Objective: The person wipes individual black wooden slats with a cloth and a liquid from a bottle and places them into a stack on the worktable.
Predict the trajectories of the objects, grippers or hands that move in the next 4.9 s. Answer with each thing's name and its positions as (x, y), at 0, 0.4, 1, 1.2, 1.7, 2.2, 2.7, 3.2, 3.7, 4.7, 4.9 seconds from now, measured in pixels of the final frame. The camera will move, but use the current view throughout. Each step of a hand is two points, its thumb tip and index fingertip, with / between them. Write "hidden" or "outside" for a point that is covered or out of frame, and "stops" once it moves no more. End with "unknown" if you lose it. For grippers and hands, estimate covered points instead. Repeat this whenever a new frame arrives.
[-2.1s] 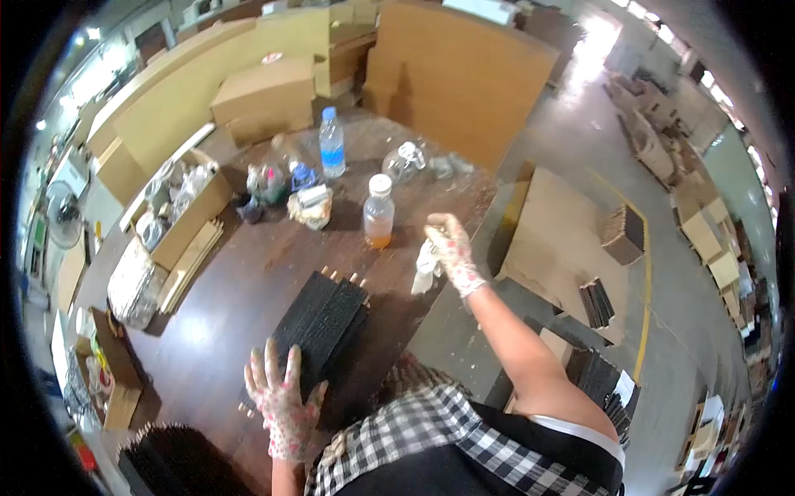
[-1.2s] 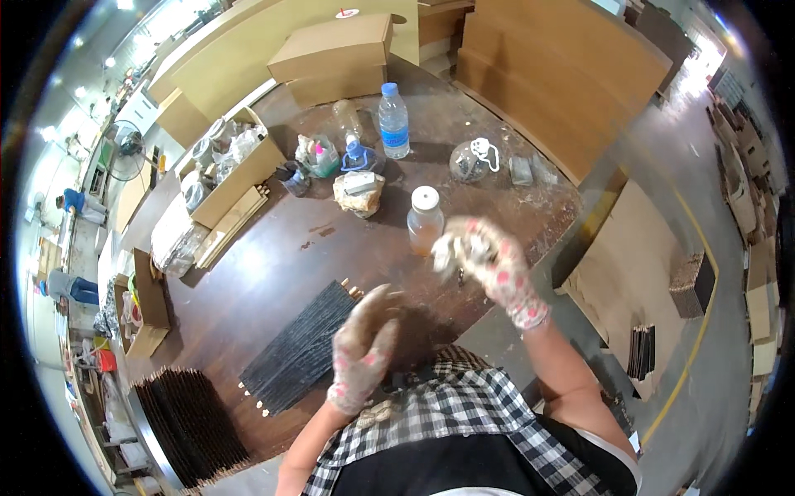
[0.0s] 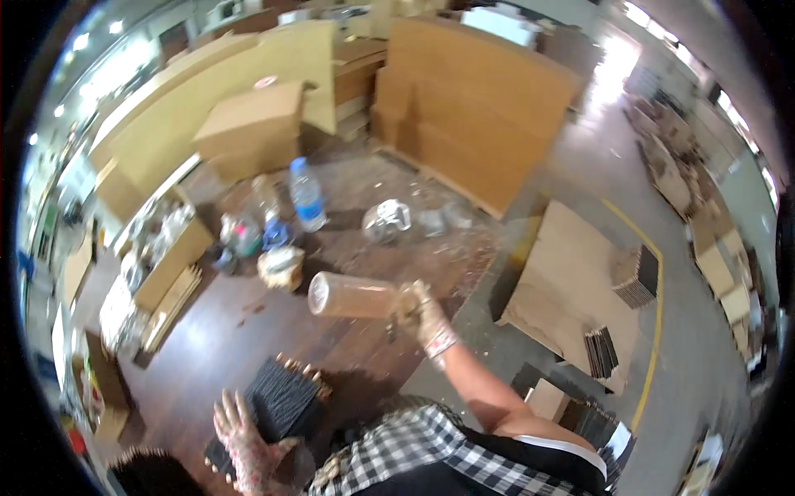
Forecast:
white cloth: (407, 304) (438, 240) (366, 238) (350, 254) (302, 370) (312, 329) (272, 338) (249, 389) (316, 345) (259, 411) (267, 385)
white-capped bottle of amber liquid: (354, 296) (365, 268) (366, 277) (355, 284) stops
left hand: (298, 447)/(231, 396) (291, 437)/(242, 388) (298, 438)/(245, 391) (285, 450)/(227, 404) (292, 448)/(239, 408) (294, 449)/(236, 407) (290, 459)/(226, 417) (291, 459)/(229, 417) (285, 458)/(226, 417) stops
right hand: (415, 281)/(407, 288) (426, 240)/(428, 236) (353, 244)/(355, 233) (340, 251)/(343, 228) (300, 400)/(296, 389) (318, 366)/(317, 352) (273, 371)/(259, 342) (259, 430)/(245, 398) (322, 360)/(319, 349) (263, 432)/(268, 433) (267, 406)/(273, 403)

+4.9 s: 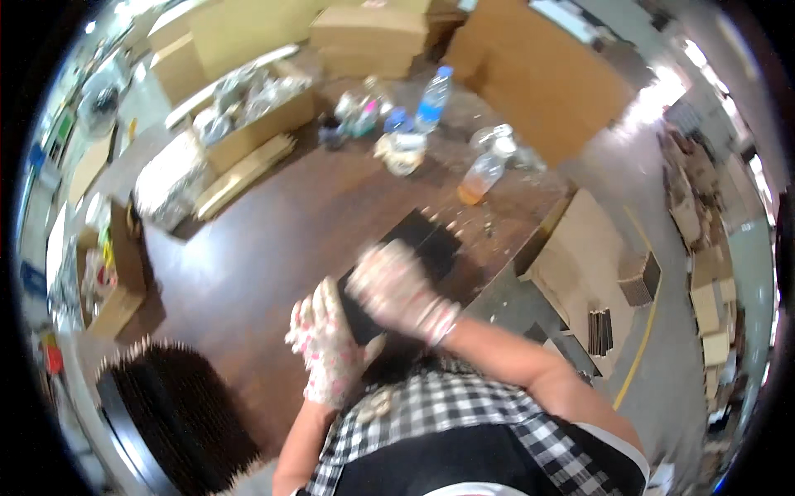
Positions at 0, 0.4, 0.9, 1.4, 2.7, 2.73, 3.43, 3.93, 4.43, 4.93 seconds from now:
white cloth: (369, 258) (365, 269) (368, 281) (484, 134) (487, 138) (477, 141) (430, 221) (437, 212) (349, 268) (397, 224)
white-capped bottle of amber liquid: (484, 172) (484, 172) (484, 172) (473, 178) (474, 161) (468, 165) stops
left hand: (370, 339)/(322, 283) (359, 339)/(310, 284) (352, 342)/(306, 286) (351, 348)/(294, 294) (356, 353)/(309, 299) (359, 350)/(311, 296) (369, 350)/(323, 288) (373, 344)/(322, 285) (380, 340)/(320, 287) (381, 338)/(321, 288)
right hand: (363, 282)/(370, 279) (361, 292)/(368, 286) (369, 302)/(366, 295) (477, 143)/(476, 135) (484, 137)/(491, 128) (475, 141)/(480, 132) (415, 246)/(421, 247) (423, 218)/(425, 215) (352, 282)/(355, 278) (375, 254)/(380, 250)

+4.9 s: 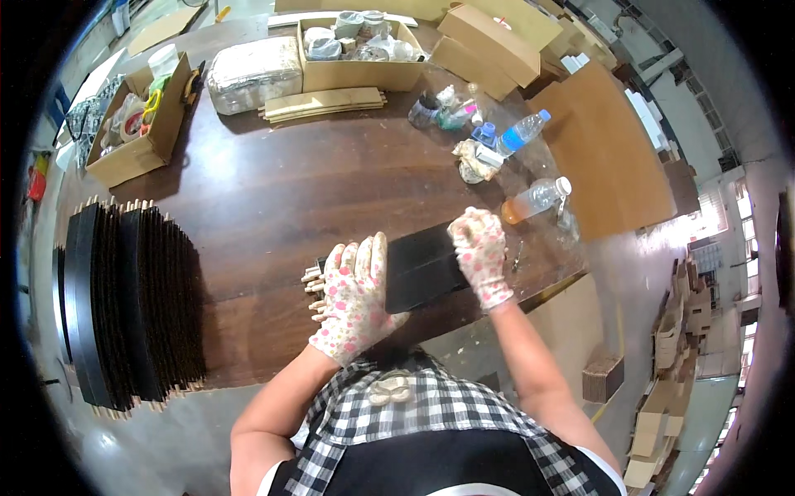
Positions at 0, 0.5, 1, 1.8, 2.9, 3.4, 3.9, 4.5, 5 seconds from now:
white cloth: (467, 219) (421, 237) (451, 227) (480, 227) (518, 247) (536, 173) (543, 234) (554, 194) (434, 240)
white-capped bottle of amber liquid: (535, 200) (535, 200) (535, 200) (535, 200) (535, 200) (524, 203) (514, 209) (534, 214) (539, 210)
left hand: (400, 313)/(376, 238) (395, 315)/(373, 236) (389, 314)/(374, 234) (374, 312)/(363, 235) (381, 310)/(386, 235) (383, 313)/(382, 235) (401, 308)/(382, 235) (399, 305)/(393, 229) (407, 306)/(395, 229)
right hand: (433, 235)/(439, 234) (411, 257)/(417, 254) (430, 246)/(434, 249) (468, 239)/(472, 241) (522, 240)/(512, 236) (525, 178)/(529, 172) (554, 222)/(546, 221) (552, 191)/(555, 182) (418, 270)/(422, 242)

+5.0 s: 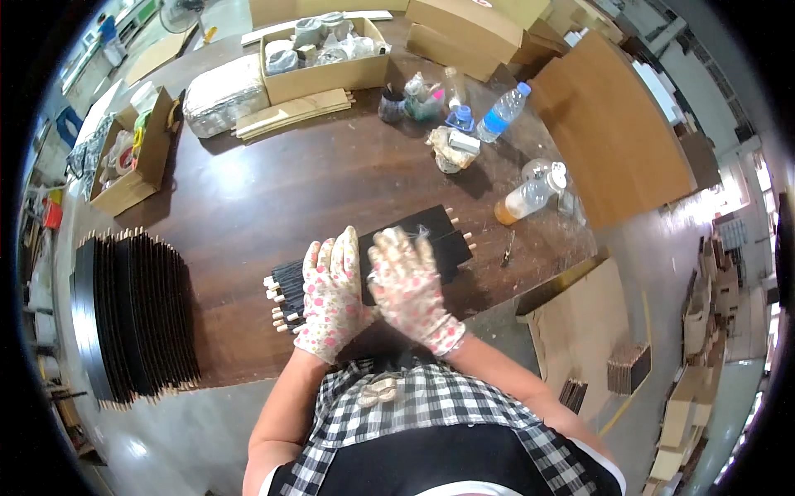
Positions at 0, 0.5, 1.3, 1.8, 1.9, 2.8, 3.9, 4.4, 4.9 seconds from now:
white cloth: (395, 238) (455, 219) (446, 196) (359, 227) (314, 257) (443, 231) (384, 186) (239, 305) (256, 322)
left hand: (376, 308)/(348, 232) (379, 306)/(353, 230) (378, 308)/(349, 232) (333, 327)/(293, 257) (332, 325)/(293, 257) (327, 322)/(296, 252) (459, 279)/(438, 223) (473, 251)/(465, 223) (481, 242)/(477, 223)
right hand: (380, 271)/(383, 242) (425, 242)/(438, 217) (436, 221)/(436, 210) (355, 270)/(356, 234) (323, 294)/(321, 255) (434, 251)/(437, 236) (414, 211)/(389, 200) (259, 314)/(244, 312) (302, 336)/(282, 338)

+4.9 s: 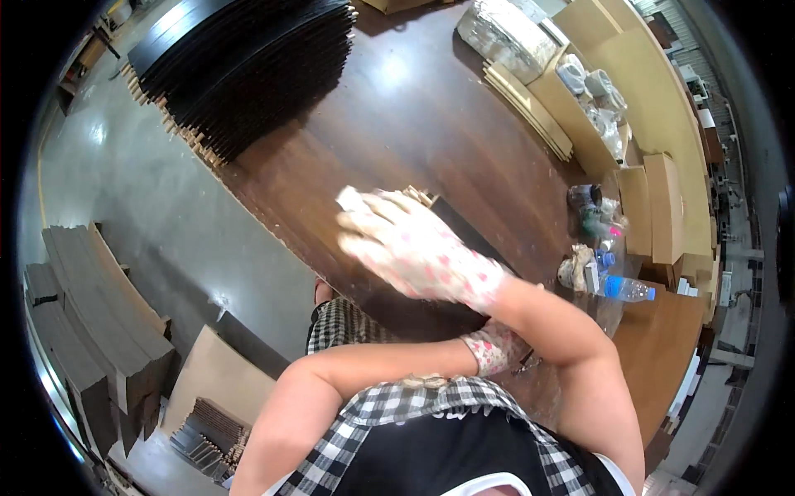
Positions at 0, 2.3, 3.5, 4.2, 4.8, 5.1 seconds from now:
white cloth: (352, 201) (473, 256) (554, 233) (544, 324) (553, 342) (539, 330)
left hand: (526, 346)/(535, 332) (514, 315)/(537, 300) (516, 333)/(541, 312) (411, 231)/(438, 206) (407, 225)/(432, 184) (401, 268)/(442, 220)
right hand: (370, 260)/(353, 239) (467, 268)/(468, 259) (552, 239)/(553, 233) (529, 321)/(531, 322) (561, 332)/(559, 329) (535, 323)/(529, 314)

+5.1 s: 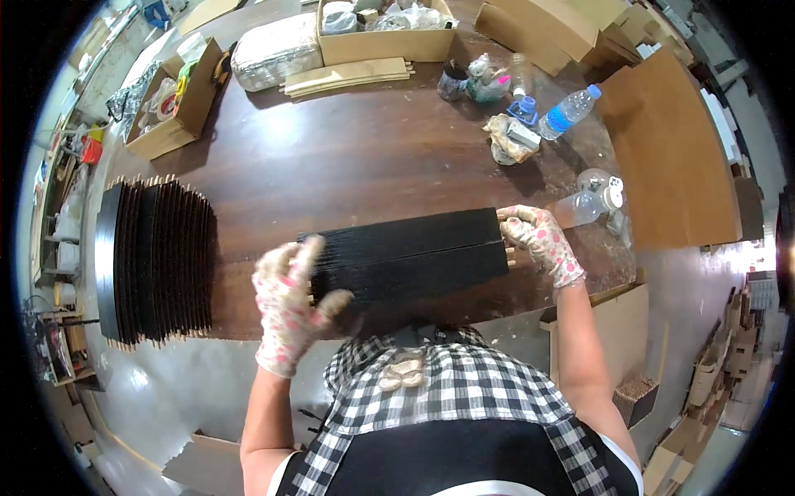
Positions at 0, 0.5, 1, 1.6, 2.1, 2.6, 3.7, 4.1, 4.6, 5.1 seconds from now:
white cloth: (517, 226) (509, 220) (505, 213) (510, 193) (520, 198) (526, 191) (479, 127) (464, 217) (381, 250) (328, 267)
bundle of black wooden slats: (404, 255) (399, 243) (397, 241) (396, 245) (405, 252) (371, 269) stops
black wooden slat with dowels: hidden hidden (410, 255) (397, 230) (408, 232) (406, 230) (385, 210) (223, 203) (258, 267) (248, 250)
black wooden slat with dowels: hidden (412, 280) (408, 281) (408, 281) (408, 281) (408, 281) (408, 281) (408, 281) (408, 281) (424, 262)
left hand: (341, 295)/(324, 243) (352, 298)/(365, 269) (355, 281)/(360, 258) (359, 317)/(354, 264) (329, 275)/(338, 245) (341, 276)/(333, 210) (353, 270)/(287, 198) (259, 318)/(266, 266) (329, 340)/(303, 315) (325, 324)/(304, 298)
right hand: (504, 224)/(497, 219) (496, 220)/(496, 223) (493, 213)/(493, 214) (504, 217)/(502, 210) (508, 224)/(504, 219) (515, 195)/(516, 176) (482, 170)/(476, 150) (456, 252)/(450, 230) (384, 297)/(366, 278) (341, 313)/(322, 294)

